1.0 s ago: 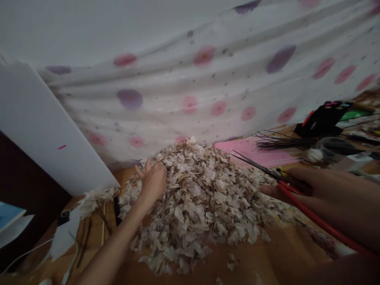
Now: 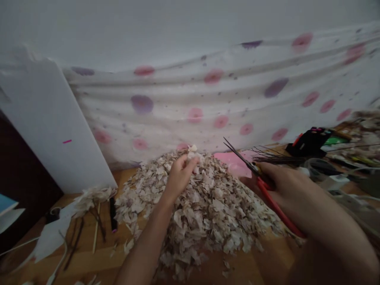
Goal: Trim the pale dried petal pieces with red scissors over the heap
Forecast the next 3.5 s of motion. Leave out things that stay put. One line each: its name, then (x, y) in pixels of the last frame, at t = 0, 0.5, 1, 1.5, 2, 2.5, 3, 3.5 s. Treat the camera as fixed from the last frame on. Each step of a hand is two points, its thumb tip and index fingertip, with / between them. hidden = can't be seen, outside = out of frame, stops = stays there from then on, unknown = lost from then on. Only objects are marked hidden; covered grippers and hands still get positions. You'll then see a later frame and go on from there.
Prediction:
red and yellow handled scissors: (256, 173) (224, 164) (224, 166) (234, 172) (235, 179) (246, 178) (241, 187) (237, 177)
pale dried petal piece: (192, 158) (197, 169) (200, 173) (200, 181) (198, 178) (207, 179) (207, 184) (201, 178)
left hand: (195, 157)/(197, 166) (193, 164)/(196, 183) (194, 166)/(198, 184) (202, 193)/(203, 179) (191, 175)/(195, 190) (202, 178)/(208, 189) (203, 185)/(205, 195) (194, 171)/(189, 186)
right hand: (245, 178)/(259, 190) (196, 174)/(209, 176) (198, 179)/(213, 181) (200, 181)/(219, 184) (199, 183)/(218, 192) (206, 180)/(224, 192) (207, 184)/(223, 189) (201, 182)/(217, 184)

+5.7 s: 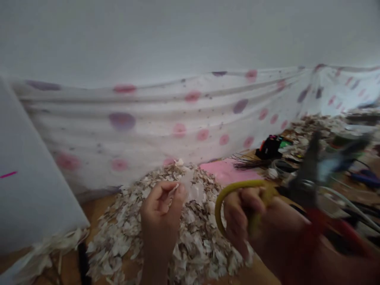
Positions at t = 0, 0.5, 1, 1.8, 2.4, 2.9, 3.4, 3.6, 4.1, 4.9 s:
red and yellow handled scissors: hidden (187, 213) (199, 206) (194, 209) (197, 207) (204, 203) (202, 207) (201, 206) (210, 191) (206, 195)
pale dried petal piece: (189, 184) (152, 184) (172, 189) (175, 187) (173, 186) (167, 191) (170, 193) (166, 192) (188, 200) (206, 218)
left hand: (180, 185)/(179, 189) (142, 185)/(144, 187) (166, 188)/(169, 190) (170, 189)/(170, 192) (167, 187)/(170, 191) (162, 190)/(164, 194) (164, 193)/(166, 194) (162, 193)/(164, 193) (183, 193)/(185, 203) (203, 216)/(212, 206)

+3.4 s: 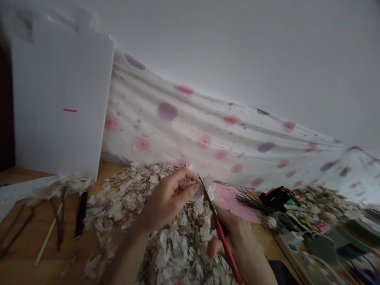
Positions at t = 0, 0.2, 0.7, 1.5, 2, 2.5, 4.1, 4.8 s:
red and yellow handled scissors: (214, 214) (218, 212) (233, 203) (232, 204) (229, 201) (240, 198) hidden (214, 212)
pale dried petal piece: (203, 188) (201, 185) (216, 201) (230, 222) (231, 230) (222, 199) (208, 179) (210, 181)
left hand: (200, 185)/(197, 187) (200, 184)/(197, 186) (214, 193)/(213, 202) (233, 218)/(236, 216) (233, 217)/(220, 218) (220, 191)/(208, 198) (208, 181)/(198, 176) (209, 182)/(200, 177)
right hand: (203, 237)/(216, 233) (200, 230)/(225, 239) (226, 202)/(220, 227) (232, 216)/(237, 240) (233, 219)/(233, 235) (241, 201)/(223, 218) unknown

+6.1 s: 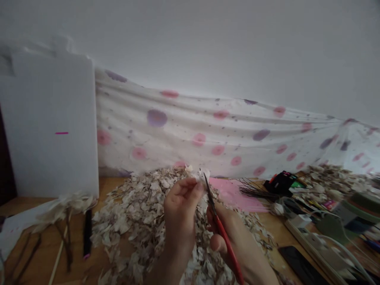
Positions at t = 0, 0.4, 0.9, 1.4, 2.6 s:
red and yellow handled scissors: (213, 207) (214, 209) (217, 210) (218, 211) (243, 193)
pale dried petal piece: (202, 179) (202, 180) (200, 180) (199, 181) (205, 189)
left hand: (202, 182)/(196, 181) (202, 181)/(195, 181) (200, 183)/(195, 181) (200, 183)/(194, 182) (204, 186)/(202, 186)
right hand: (213, 245)/(213, 229) (216, 249)/(219, 231) (201, 234)/(225, 233) (204, 230)/(228, 233) (247, 207)/(222, 210)

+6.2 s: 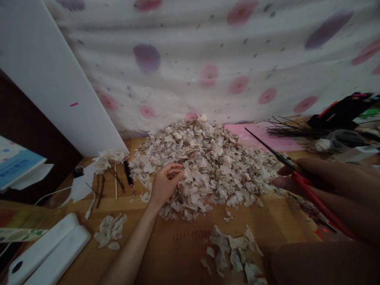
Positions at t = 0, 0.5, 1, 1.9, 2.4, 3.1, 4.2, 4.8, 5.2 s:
red and yellow handled scissors: hidden (270, 137) (242, 128) (238, 125) (245, 129) (244, 117) (206, 146) (198, 145) (203, 143)
pale dried petal piece: (187, 172) (194, 166) (215, 141) (202, 128) (202, 131) (194, 129) (174, 119) (179, 121) (181, 121)
left hand: (184, 172)/(182, 169) (188, 163)/(185, 164) (197, 134)/(197, 129) (200, 127)/(197, 125) (203, 133)/(196, 124) (190, 125)/(183, 120) (172, 123)/(164, 117) (179, 121)/(171, 116) (180, 122)/(172, 117)

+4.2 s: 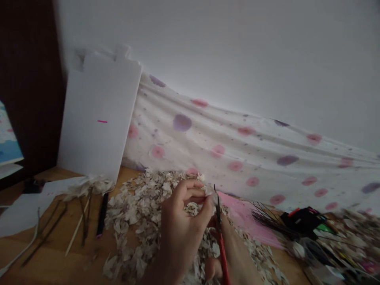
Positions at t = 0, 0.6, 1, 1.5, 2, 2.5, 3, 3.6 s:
pale dried petal piece: (212, 195) (215, 198) (214, 197) (205, 196) (204, 193) (204, 194) (202, 192) (205, 196)
left hand: (208, 196)/(204, 189) (215, 198)/(208, 190) (214, 198)/(206, 188) (206, 196)/(203, 195) (205, 188)/(206, 196) (205, 185)/(205, 194) stops
right hand: (194, 257)/(203, 222) (224, 265)/(208, 231) (220, 263)/(219, 246) (210, 251)/(221, 245) (208, 241)/(219, 249) (211, 246)/(224, 253) (200, 241)/(215, 245) (202, 242)/(221, 246)

